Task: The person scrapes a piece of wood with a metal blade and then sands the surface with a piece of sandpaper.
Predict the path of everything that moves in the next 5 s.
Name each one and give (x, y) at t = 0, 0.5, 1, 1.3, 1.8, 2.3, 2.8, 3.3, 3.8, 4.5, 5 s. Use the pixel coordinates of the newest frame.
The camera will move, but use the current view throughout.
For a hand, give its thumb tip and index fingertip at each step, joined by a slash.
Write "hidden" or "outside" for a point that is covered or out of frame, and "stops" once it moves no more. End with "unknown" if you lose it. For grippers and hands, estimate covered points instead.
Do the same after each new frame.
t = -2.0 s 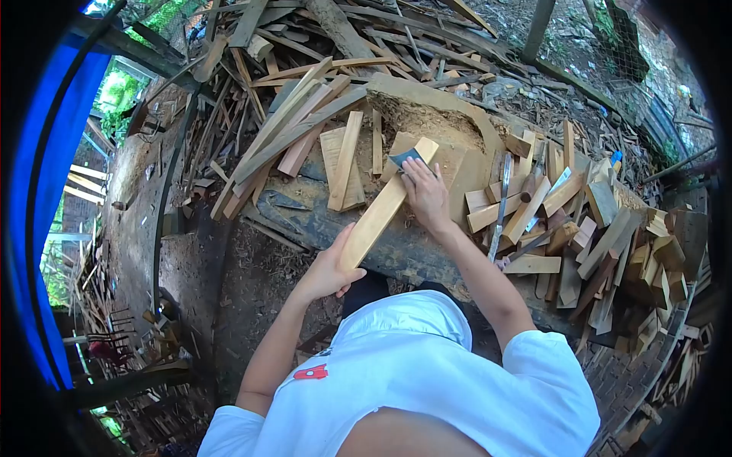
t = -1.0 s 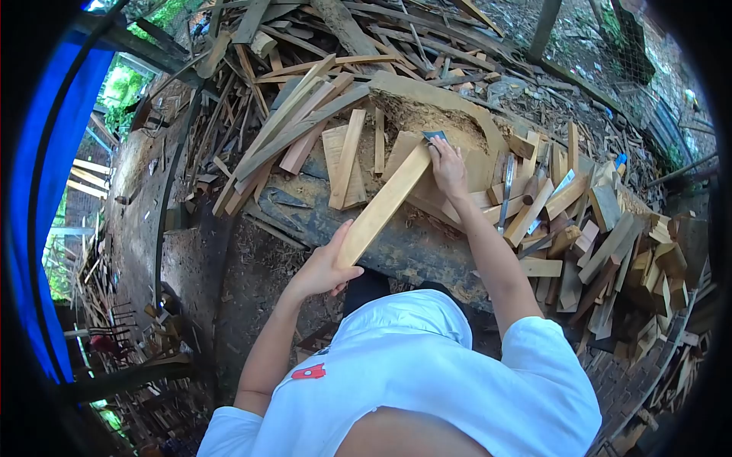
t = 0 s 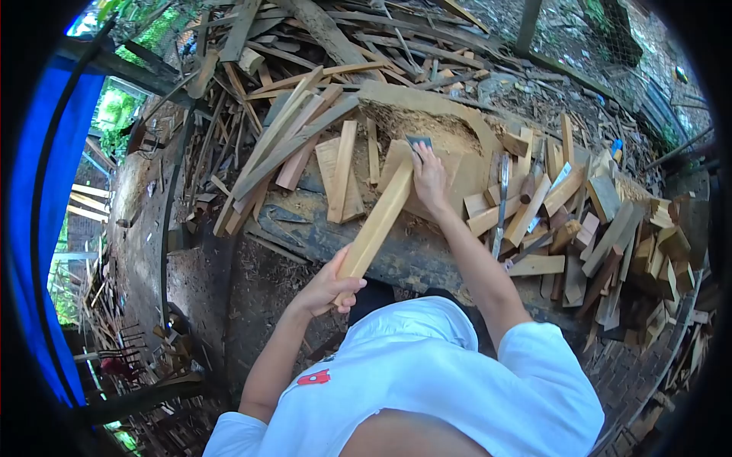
light wooden plank: (380, 225) (377, 218) (376, 221) (379, 217) (388, 157) (342, 196) (320, 211) (327, 218) (344, 208) (342, 215) (346, 215)
dark sandpaper piece: (419, 144) (405, 150) (399, 156) (420, 129) (371, 185) (390, 220) (398, 151) (330, 196) (310, 209) (385, 169) (378, 180)
left hand: (364, 283)/(358, 244) (355, 277)/(357, 247) (353, 276)/(356, 246) (357, 282)/(356, 247) (394, 261)/(368, 221) (263, 195)/(247, 149) (267, 231)/(271, 223) (303, 245)/(293, 225) (306, 260)/(278, 215) (310, 260)/(278, 203) (312, 262)/(299, 224)
right hand: (412, 155)/(415, 144) (400, 166)/(402, 152) (399, 174)/(399, 159) (420, 130)/(425, 139) (400, 173)/(383, 174) (389, 205)/(408, 213) (403, 143)/(413, 159) (335, 226)/(330, 203) (320, 238)/(307, 218) (388, 179)/(384, 162) (373, 197)/(367, 181)

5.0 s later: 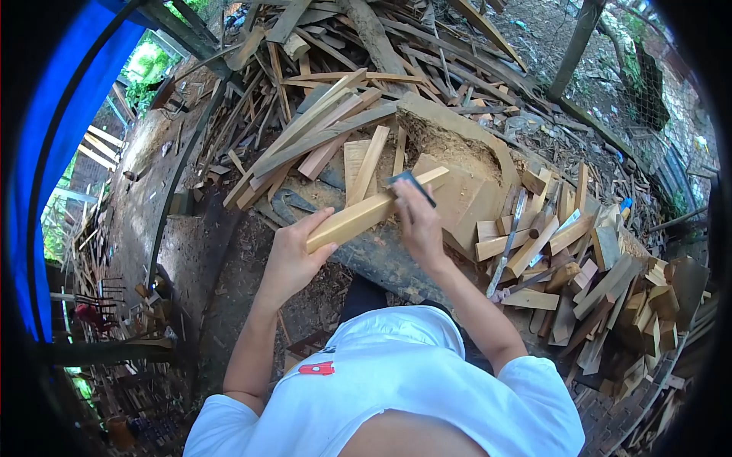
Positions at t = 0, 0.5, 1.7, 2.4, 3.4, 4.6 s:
light wooden plank: (376, 209) (378, 208) (378, 206) (387, 197) (374, 203) (376, 202)
dark sandpaper piece: (409, 185) (434, 178) (421, 184) (379, 203) (428, 174) (400, 175)
left hand: (334, 247)/(329, 208) (336, 249)/(333, 213) (313, 217)/(318, 208) (317, 210)/(300, 167) (327, 224)/(296, 163) (337, 224)/(303, 154)
right hand: (401, 199)/(399, 183) (426, 185)/(426, 174) (412, 194)/(410, 181) (374, 225)/(374, 203) (415, 175)/(413, 167) (386, 195)/(385, 178)

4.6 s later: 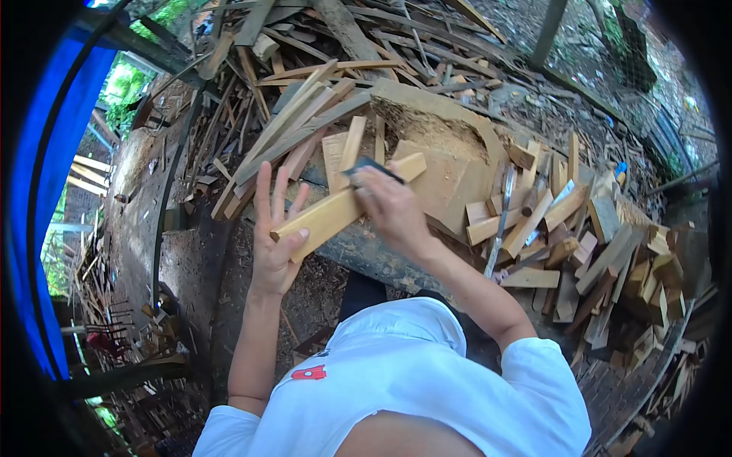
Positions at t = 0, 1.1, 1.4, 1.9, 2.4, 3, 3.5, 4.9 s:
light wooden plank: (347, 205) (354, 203) (351, 210) (352, 201) (350, 195) (360, 187) (372, 180) (348, 204)
dark sandpaper piece: (372, 170) (406, 163) (365, 172) (414, 155) (382, 170) (319, 181) (338, 164) (357, 166)
left hand: (308, 234)/(266, 166) (315, 237)/(284, 161) (321, 239)/(290, 160) (300, 226)/(268, 162) (273, 194)/(256, 159) (240, 198)/(255, 153) (256, 192)/(244, 138) (327, 221)/(270, 137)
right hand: (359, 194)/(357, 176) (393, 172)/(392, 160) (360, 200)/(356, 178) (408, 162)/(407, 154) (371, 187)/(371, 171) (317, 214)/(309, 191) (325, 189)/(316, 172) (350, 194)/(342, 175)

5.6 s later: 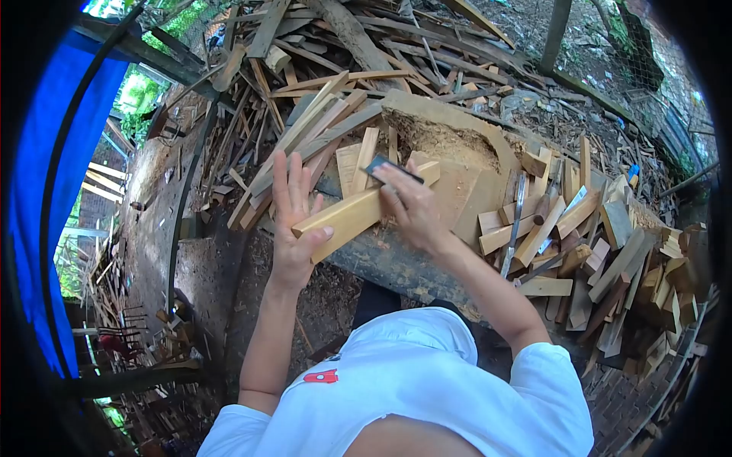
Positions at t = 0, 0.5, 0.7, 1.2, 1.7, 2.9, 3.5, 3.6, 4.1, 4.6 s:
light wooden plank: (366, 208) (361, 205) (359, 203) (359, 206) (359, 205) (362, 207) (360, 213) (359, 215) (355, 216) (353, 225)
dark sandpaper piece: (390, 170) (440, 158) (406, 167) (416, 159) (394, 170) (416, 167) (415, 167) (427, 161) (376, 185) (436, 164)
left hand: (331, 234)/(277, 154) (308, 226)/(264, 167) (305, 221)/(264, 162) (307, 225)/(272, 165) (292, 207)/(265, 170) (304, 228)/(273, 180) (314, 237)/(281, 180) (319, 241)/(285, 179) (332, 245)/(304, 168) (321, 249)/(317, 207)
right hand: (385, 186)/(382, 174) (433, 160)/(434, 163) (396, 177)/(396, 166) (419, 163)/(417, 159) (387, 178)/(386, 166) (407, 174)/(405, 164) (409, 177)/(404, 171) (424, 166)/(421, 165) (377, 206)/(367, 193) (431, 170)/(429, 162)

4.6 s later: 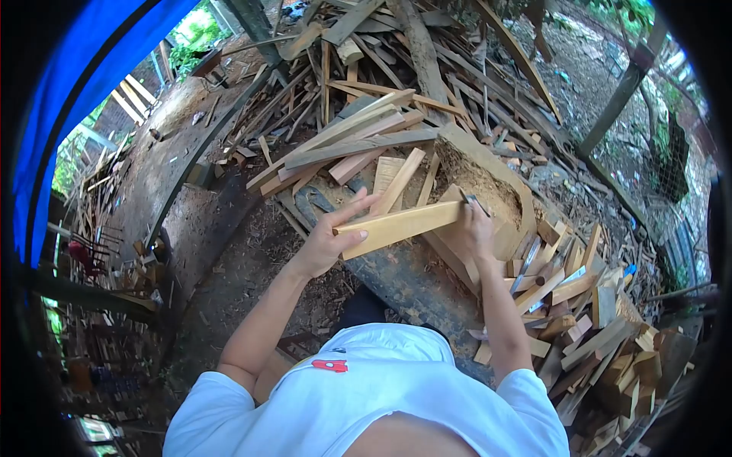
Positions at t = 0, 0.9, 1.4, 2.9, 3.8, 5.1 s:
light wooden plank: (401, 225) (408, 245) (391, 226) (406, 222) (407, 228) (401, 194)
dark sandpaper piece: (472, 202) (478, 249) (413, 225) (483, 194) (485, 204) (482, 219)
left hand: (365, 236)/(372, 197) (385, 260)/(409, 267) (357, 236)/(381, 232) (363, 245)/(376, 219) (362, 256)/(369, 234) (339, 225)/(359, 199)
right hand: (467, 206)/(466, 198) (479, 256)/(477, 257) (398, 237)/(411, 221) (477, 200)/(480, 200) (474, 197)/(480, 194) (465, 312)/(487, 307)

